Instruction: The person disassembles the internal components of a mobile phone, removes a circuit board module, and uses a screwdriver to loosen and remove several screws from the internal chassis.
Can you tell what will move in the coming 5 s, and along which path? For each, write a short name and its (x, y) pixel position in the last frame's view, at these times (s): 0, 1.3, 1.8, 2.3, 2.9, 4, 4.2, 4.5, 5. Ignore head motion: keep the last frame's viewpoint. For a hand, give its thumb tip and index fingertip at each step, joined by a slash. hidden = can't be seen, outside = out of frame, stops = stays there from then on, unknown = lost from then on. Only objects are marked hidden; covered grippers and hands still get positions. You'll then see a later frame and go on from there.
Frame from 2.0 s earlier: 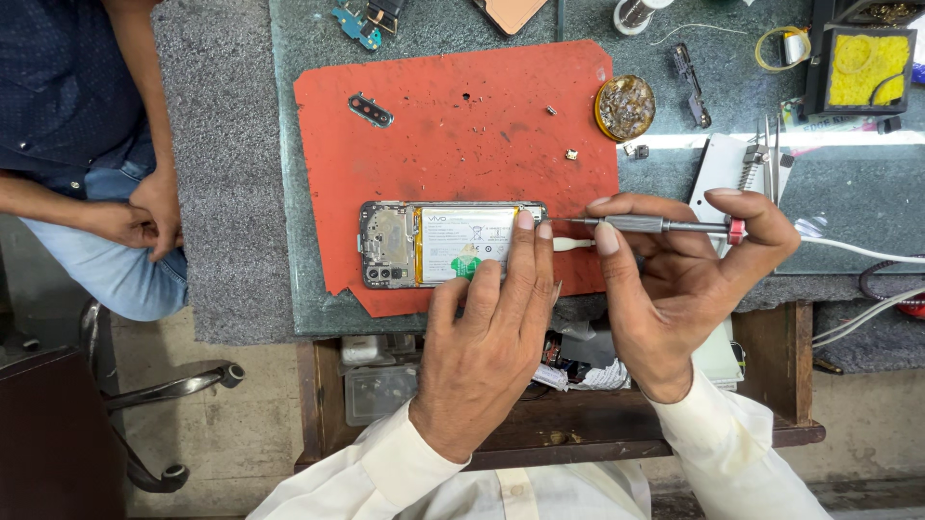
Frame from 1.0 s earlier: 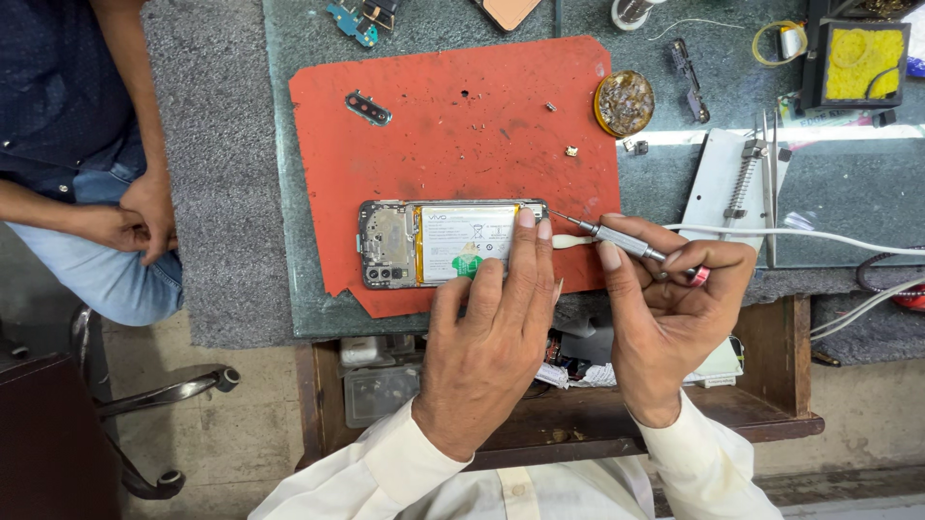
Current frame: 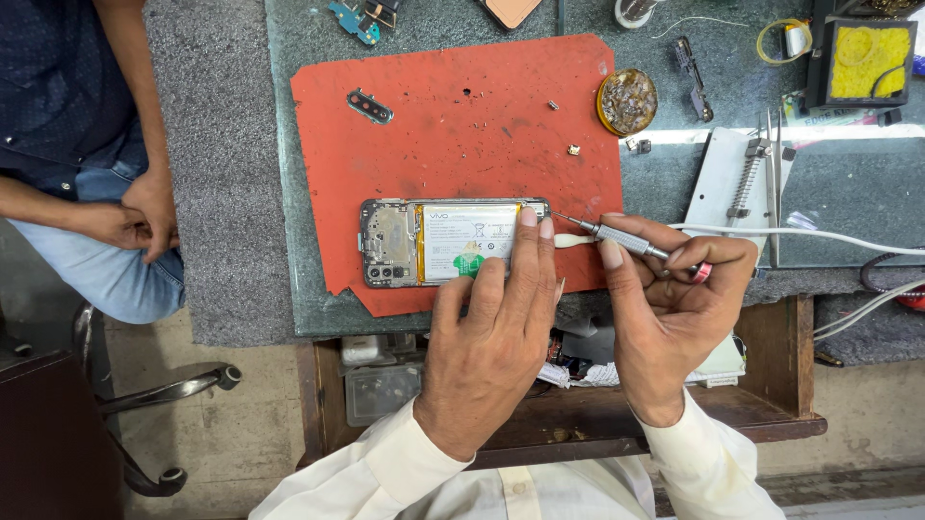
silver precision screwdriver with red cap: (634, 244) (582, 197) (578, 198) (570, 201) (456, 139) (623, 215) (621, 215) (620, 217) (612, 225)
left hand: (547, 284)/(543, 224) (531, 289)/(534, 234) (542, 287)/(535, 236) (545, 290)/(536, 234) (536, 301)/(534, 264) (527, 290)/(537, 238) stops
right hand: (617, 248)/(678, 263) (602, 208)/(576, 154) (563, 217)/(564, 145) (555, 204)/(553, 148) (447, 157)/(462, 99) (589, 214)/(662, 200) (587, 217)/(659, 201) (588, 217)/(659, 200) (586, 227)/(643, 222)

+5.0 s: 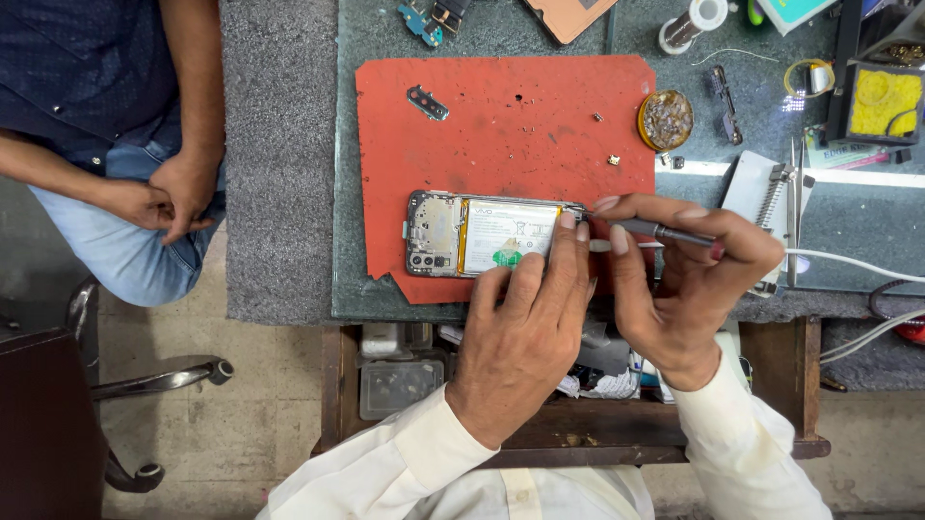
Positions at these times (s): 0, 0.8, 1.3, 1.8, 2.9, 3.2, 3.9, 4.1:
silver precision screwdriver with red cap: (652, 230) (610, 181) (602, 207) (606, 202) (607, 110) (623, 100) (697, 239) (691, 243)
left hand: (560, 291)/(574, 244) (579, 280)/(568, 236) (581, 290)/(578, 244) (580, 289)/(573, 247) (587, 288)/(577, 236) (576, 294)/(573, 242) (575, 291)/(580, 255) (584, 292)/(582, 256)
right hand: (622, 232)/(686, 225) (605, 178)/(613, 137) (592, 203)/(593, 155) (618, 204)/(597, 156) (597, 128)/(646, 71) (604, 115)/(665, 65) (663, 244)/(755, 215) (658, 246)/(746, 212)

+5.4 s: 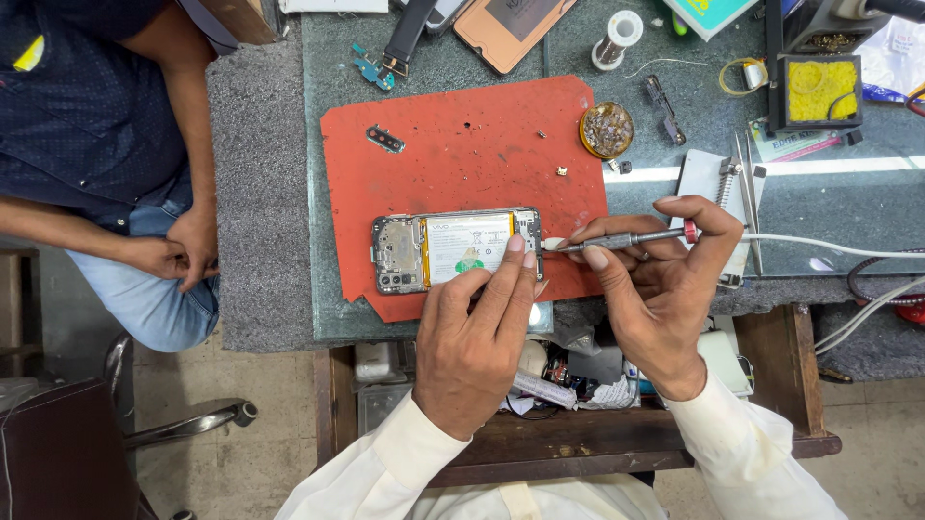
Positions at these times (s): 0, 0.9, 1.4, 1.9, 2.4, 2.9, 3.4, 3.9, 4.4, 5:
silver precision screwdriver with red cap: (622, 240) (623, 239) (625, 237) (590, 250) (571, 253) (559, 241) (541, 244) (582, 208) (534, 126) (594, 156)
left hand: (534, 296)/(524, 257) (516, 302)/(537, 258) (511, 304)/(534, 257) (515, 305)/(531, 258) (511, 313)/(526, 261) (512, 310)/(525, 260) (506, 309)/(516, 260) (518, 317)/(522, 273) (514, 320)/(523, 269) (503, 326)/(513, 275)
right hand: (597, 247)/(659, 209) (597, 246)/(660, 208) (599, 247)/(661, 212) (576, 258)/(603, 225) (569, 250)/(549, 203) (578, 241)/(555, 201) (557, 248)/(534, 208) (569, 236)/(582, 158) (526, 135)/(555, 91) (571, 169)/(633, 123)

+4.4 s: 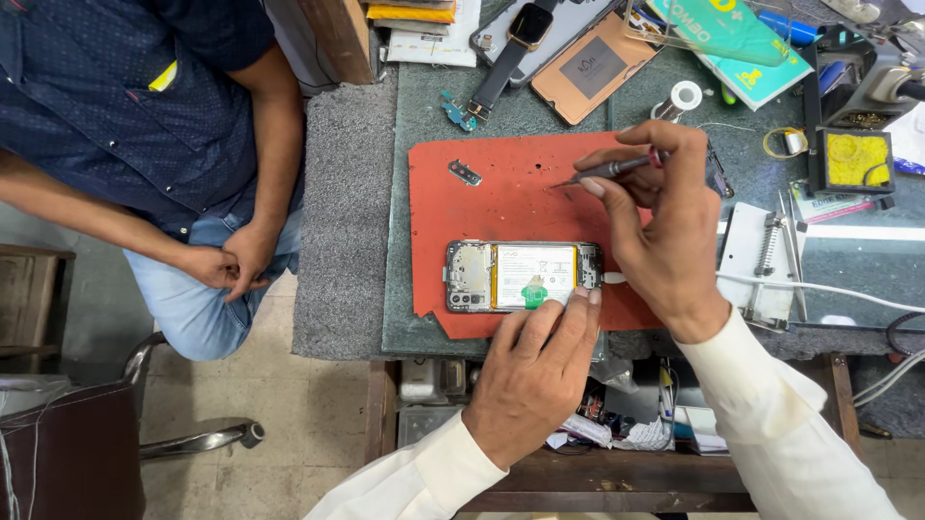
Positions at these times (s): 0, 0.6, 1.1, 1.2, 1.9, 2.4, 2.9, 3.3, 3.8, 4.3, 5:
silver precision screwdriver with red cap: (611, 169) (667, 199) (679, 291) (676, 292) (667, 291) (625, 303) (611, 290) (608, 302) (614, 293) (607, 274) (616, 125)
right hand: (601, 177)/(637, 141) (643, 208)/(708, 173) (662, 294)/(719, 268) (657, 296)/(716, 269) (649, 295)/(703, 266) (613, 312)/(616, 281) (628, 305)/(613, 270) (598, 307)/(595, 269) (609, 292)/(603, 256) (624, 282)/(602, 225) (614, 127)/(637, 85)

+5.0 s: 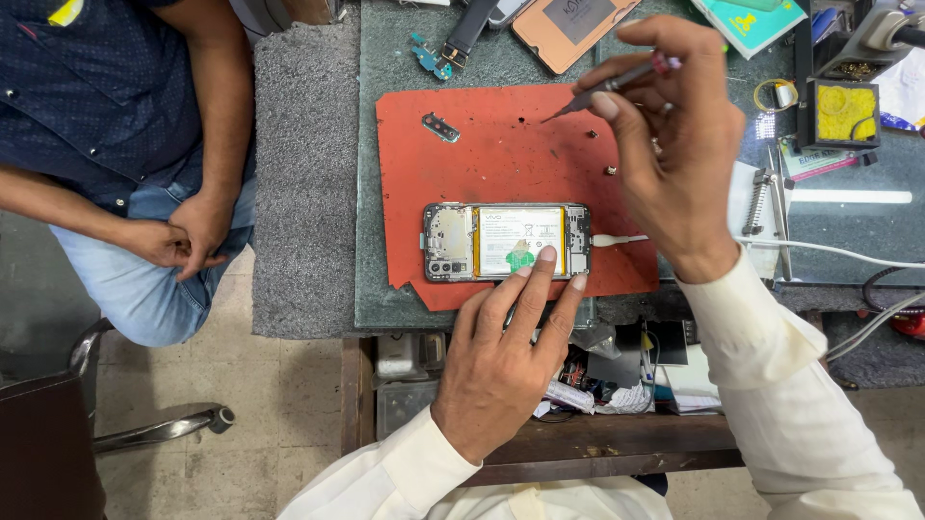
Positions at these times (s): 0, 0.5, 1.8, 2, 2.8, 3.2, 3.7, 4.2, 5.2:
silver precision screwdriver with red cap: (608, 87) (691, 232) (679, 251) (676, 258) (659, 278) (647, 280) (628, 268) (627, 276) (628, 280)
left hand: (560, 329)/(574, 277) (557, 309)/(558, 279) (582, 281)/(589, 262) (583, 282)/(587, 261) (589, 312)/(579, 265) (587, 311)/(577, 264) (586, 312)/(577, 267) stops
right hand: (605, 90)/(634, 40) (695, 222)/(765, 182) (675, 256)/(734, 220) (671, 261)/(733, 230) (652, 275)/(705, 239) (640, 274)/(681, 238) (642, 273)/(629, 237) (626, 279)/(625, 240) (640, 286)/(621, 244)

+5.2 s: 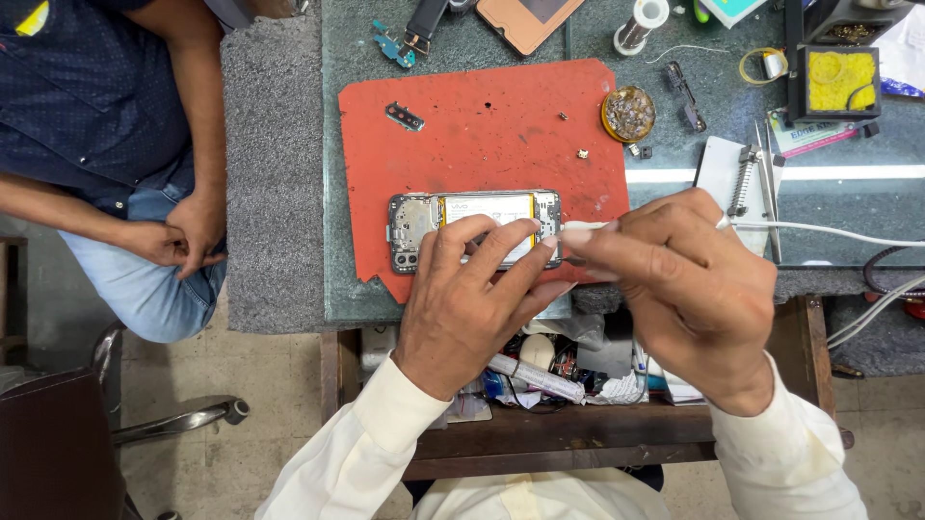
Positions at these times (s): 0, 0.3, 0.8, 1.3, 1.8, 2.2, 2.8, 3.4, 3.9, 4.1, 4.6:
silver precision screwdriver with red cap: (590, 259) (587, 258) (594, 256) (593, 243) (623, 220) (598, 221) (590, 222) (562, 228) (553, 221) stops
left hand: (554, 293)/(548, 245) (555, 293)/(548, 242) (559, 290)/(552, 205) (560, 290)/(549, 204) (560, 290)/(542, 194) (561, 293)/(542, 193) (564, 297)/(542, 193) (566, 291)/(516, 182) (561, 288)/(506, 182) stops
right hand: (606, 264)/(577, 220) (590, 257)/(580, 216) (597, 248)/(593, 208) (613, 261)/(597, 200) (601, 233)/(654, 166) (583, 232)/(626, 165) (578, 231)/(612, 159) (569, 221)/(555, 179) (575, 218)/(542, 186) (559, 230)/(547, 190) (551, 226)/(543, 195)

